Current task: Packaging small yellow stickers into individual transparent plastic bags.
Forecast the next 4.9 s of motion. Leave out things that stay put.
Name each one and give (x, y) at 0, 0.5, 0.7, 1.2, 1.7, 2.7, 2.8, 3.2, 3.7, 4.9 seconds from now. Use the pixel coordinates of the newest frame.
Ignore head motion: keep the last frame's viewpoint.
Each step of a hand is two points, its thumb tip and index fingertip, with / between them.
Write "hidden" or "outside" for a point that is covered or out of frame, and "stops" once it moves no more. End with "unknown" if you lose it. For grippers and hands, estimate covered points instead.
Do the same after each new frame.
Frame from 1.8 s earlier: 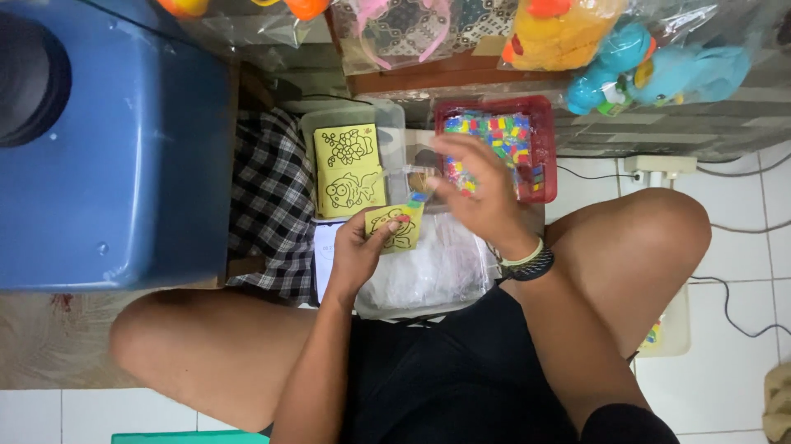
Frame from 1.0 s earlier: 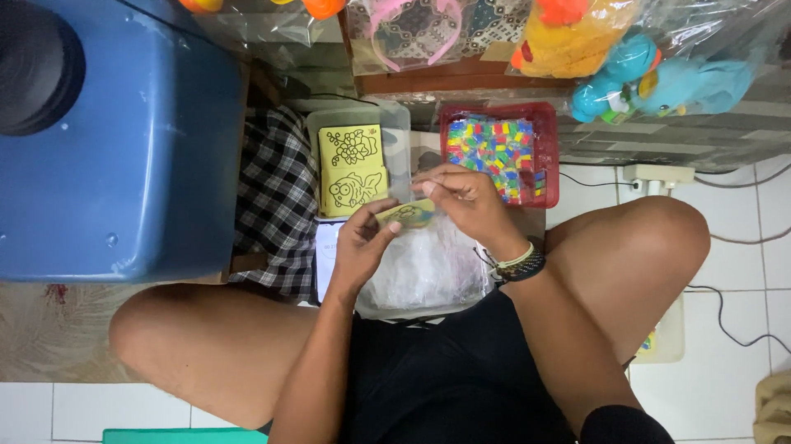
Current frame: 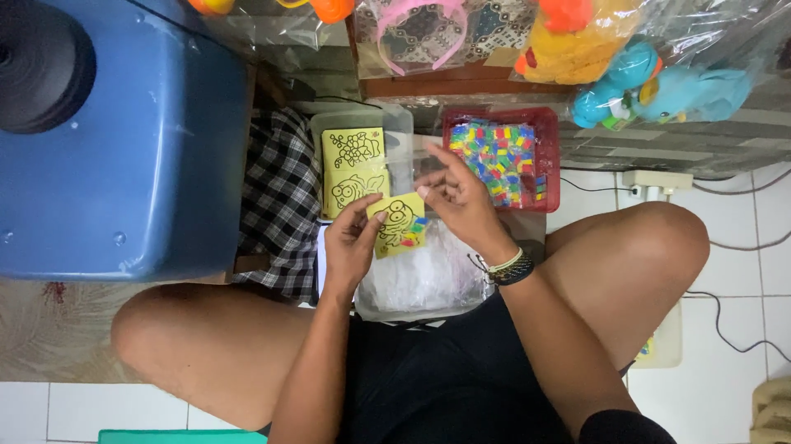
bagged yellow fish sticker with colored strip: (398, 224) (394, 225) (394, 228) (398, 223) (405, 216) (727, 220) (728, 240) (587, 300) (557, 291) hidden
left hand: (382, 218)/(380, 197) (376, 218)/(374, 199) (375, 216)/(372, 210) (379, 216)/(372, 221) (381, 221)/(373, 226) (389, 269)/(388, 239) (385, 266)/(382, 238) (370, 264)/(372, 235) (373, 268)/(374, 242) (389, 230)/(383, 217)
right hand: (422, 191)/(429, 146) (417, 209)/(411, 199) (412, 210)/(412, 205) (417, 195)/(419, 196) (418, 196)/(417, 189) (751, 221)/(751, 201) (751, 249)/(761, 245) (606, 304)/(607, 299) (537, 300)/(565, 288) (418, 235)/(436, 208)

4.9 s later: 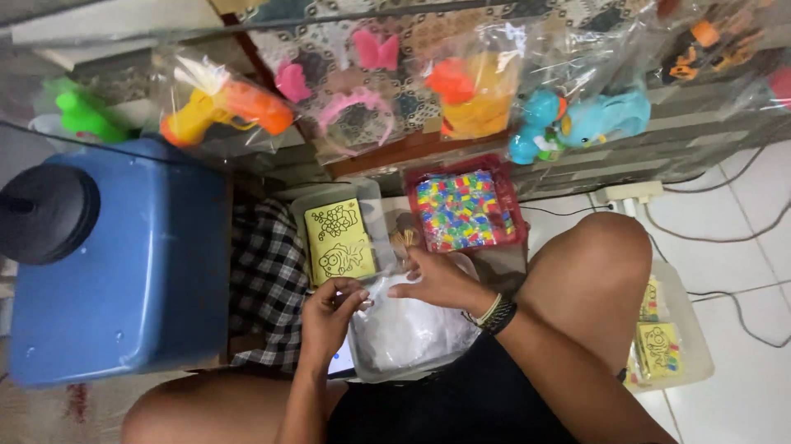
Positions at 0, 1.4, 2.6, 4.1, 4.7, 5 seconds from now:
yellow fish sticker card: (342, 260) (342, 260) (333, 263) (372, 234) (375, 239) (368, 235)
small transparent plastic bag: (383, 291) (390, 262) (367, 324) (326, 287) (371, 289) (374, 290)
left hand: (367, 295)/(360, 285) (391, 297)/(342, 258) (369, 323)/(378, 308) (334, 288)/(335, 274) (375, 301)/(381, 287) (384, 310)/(392, 290)
right hand: (390, 296)/(404, 268) (394, 263)/(396, 263) (348, 267)/(339, 233) (402, 231)/(401, 230) (390, 259)/(400, 189) (378, 253)/(391, 192)

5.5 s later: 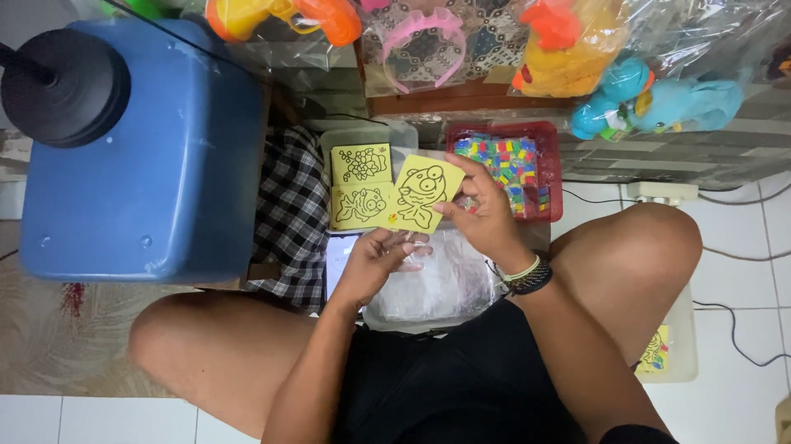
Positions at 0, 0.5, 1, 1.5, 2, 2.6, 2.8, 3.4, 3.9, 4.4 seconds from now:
yellow fish sticker card: (421, 194) (424, 190) (423, 200) (426, 196) (431, 192) (432, 195) (424, 204) (430, 200) (406, 241) (415, 216)
left hand: (410, 248)/(412, 234) (397, 232)/(417, 236) (402, 235)/(413, 231) (400, 233)/(410, 227) (405, 236)/(412, 228) stops
right hand: (432, 209)/(449, 151) (430, 206)/(450, 148) (436, 203)/(442, 159) (443, 197)/(449, 157) (446, 193)/(455, 153) (448, 196)/(455, 155) (438, 203)/(445, 164) (447, 194)/(449, 162) (422, 227)/(414, 204) (433, 207)/(433, 175)

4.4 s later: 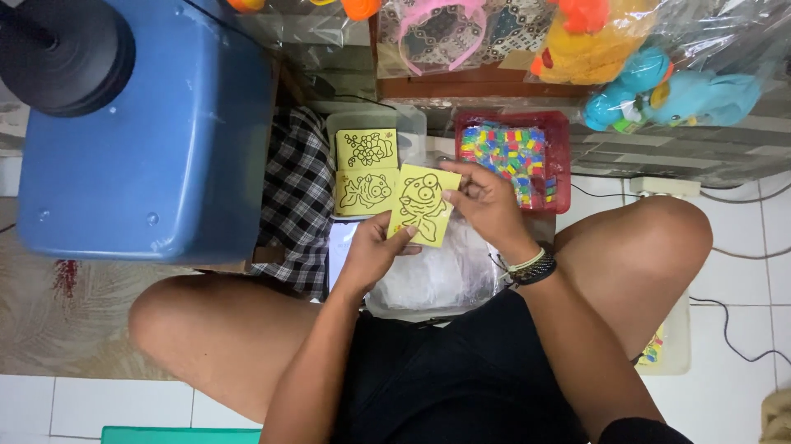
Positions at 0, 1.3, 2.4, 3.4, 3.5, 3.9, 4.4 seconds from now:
yellow fish sticker card: (423, 205) (410, 226) (401, 219) (409, 220) (411, 221) (416, 226) (426, 230)
small transparent plastic bag: (419, 222) (410, 226) (401, 219) (409, 220) (411, 221) (420, 222) (426, 228)
strip of multicolored sachets: hidden hidden hidden (487, 165) (466, 168) (462, 186) (433, 224)
left hand: (414, 227)/(415, 223) (408, 226)/(406, 230) (397, 218)/(398, 220) (403, 221)/(402, 223) (404, 224)/(403, 223) (410, 230)/(411, 223) (417, 238)/(420, 226)
right hand: (442, 196)/(444, 163) (488, 163)/(490, 159) (517, 186)/(527, 165) (500, 161)/(503, 148) (487, 169)/(482, 160) (487, 172)/(465, 175) (447, 205)/(441, 208)

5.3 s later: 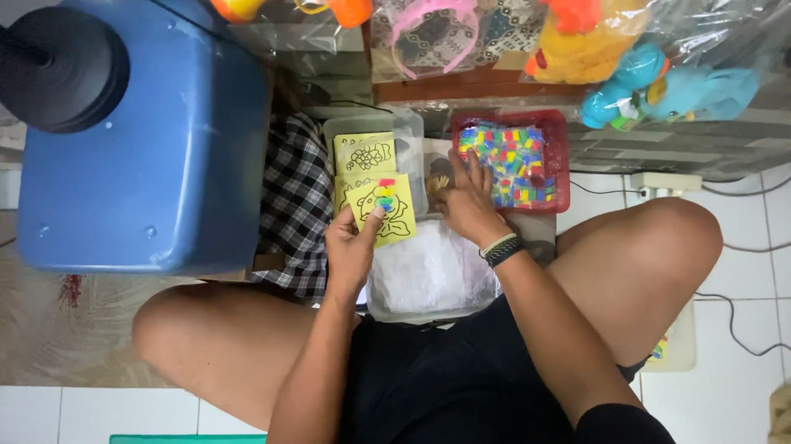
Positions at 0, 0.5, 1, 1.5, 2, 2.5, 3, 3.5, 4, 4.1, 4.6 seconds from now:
yellow fish sticker card: (382, 210) (379, 209) (382, 211) (385, 211) (384, 211) (418, 230) (421, 232) (416, 231) (411, 224) (413, 219) (401, 227)
small transparent plastic bag: (382, 206) (379, 205) (382, 208) (385, 207) (384, 208) (418, 228) (421, 229) (416, 229) (411, 223) (413, 217) (401, 225)
strip of multicolored sachets: (386, 196) (382, 194) (387, 196) (388, 196) (389, 198) (425, 219) (429, 222) (423, 224) (425, 219) (424, 223) (415, 238)
thin wooden stick: hidden hidden hidden hidden hidden (463, 172) (437, 203) hidden hidden hidden hidden
left hand: (381, 210)/(380, 217) (377, 208)/(379, 215) (384, 211)/(384, 217) (384, 209)/(384, 216) (383, 210)/(383, 216) (416, 232)/(411, 237) (417, 235)/(416, 239) (414, 234)/(409, 239) (412, 229)/(408, 234) (413, 230)/(411, 222) (398, 220)/(399, 225)
right hand: (440, 207)/(436, 196) (448, 194)/(441, 194) (438, 193)/(439, 193) (438, 203)/(431, 196) (444, 186)/(446, 188) (482, 154)/(489, 149) (435, 189)/(439, 181) (421, 202)/(420, 195) (435, 193)/(423, 194) (440, 189)/(426, 188) (422, 199)/(418, 191)

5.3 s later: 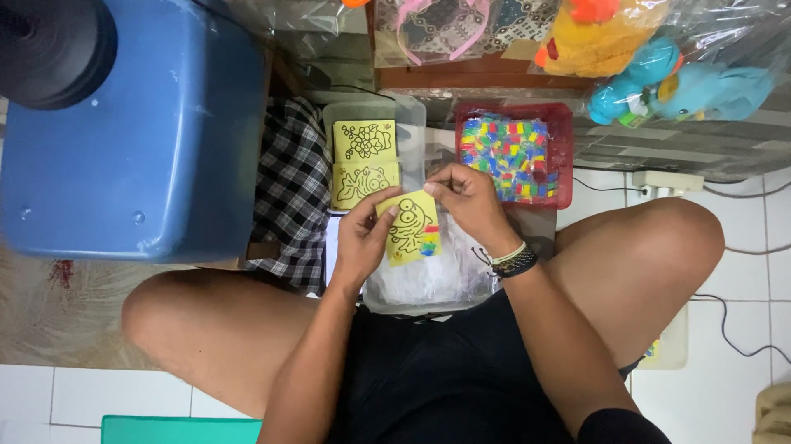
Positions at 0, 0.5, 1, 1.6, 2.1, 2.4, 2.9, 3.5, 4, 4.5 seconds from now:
yellow fish sticker card: (409, 227) (406, 224) (402, 219) (401, 200) (412, 220) (415, 214) (452, 220) (775, 247) (644, 303) (644, 324)
small transparent plastic bag: (409, 224) (406, 222) (402, 219) (401, 200) (412, 220) (415, 214) (452, 220) (775, 247) (644, 303) (644, 324)
strip of multicolored sachets: (429, 241) (424, 237) (422, 227) (428, 228) (434, 229) (436, 223) (559, 241) (751, 270) (655, 318) hidden
left hand: (395, 214)/(399, 192) (388, 208)/(392, 189) (388, 209)/(387, 189) (394, 205)/(391, 197) (398, 208)/(394, 197) (393, 206)/(390, 193) (366, 210)/(362, 210) (326, 205)/(330, 199) (345, 242)/(347, 229) (396, 253)/(398, 223)
right hand: (425, 187)/(424, 180) (413, 203)/(405, 183) (421, 202)/(414, 185) (421, 200)/(417, 196) (425, 194)/(427, 185) (429, 198)/(431, 189) (450, 200)/(451, 198) (775, 252)/(782, 240) (672, 312)/(675, 310) (623, 315)/(634, 309)

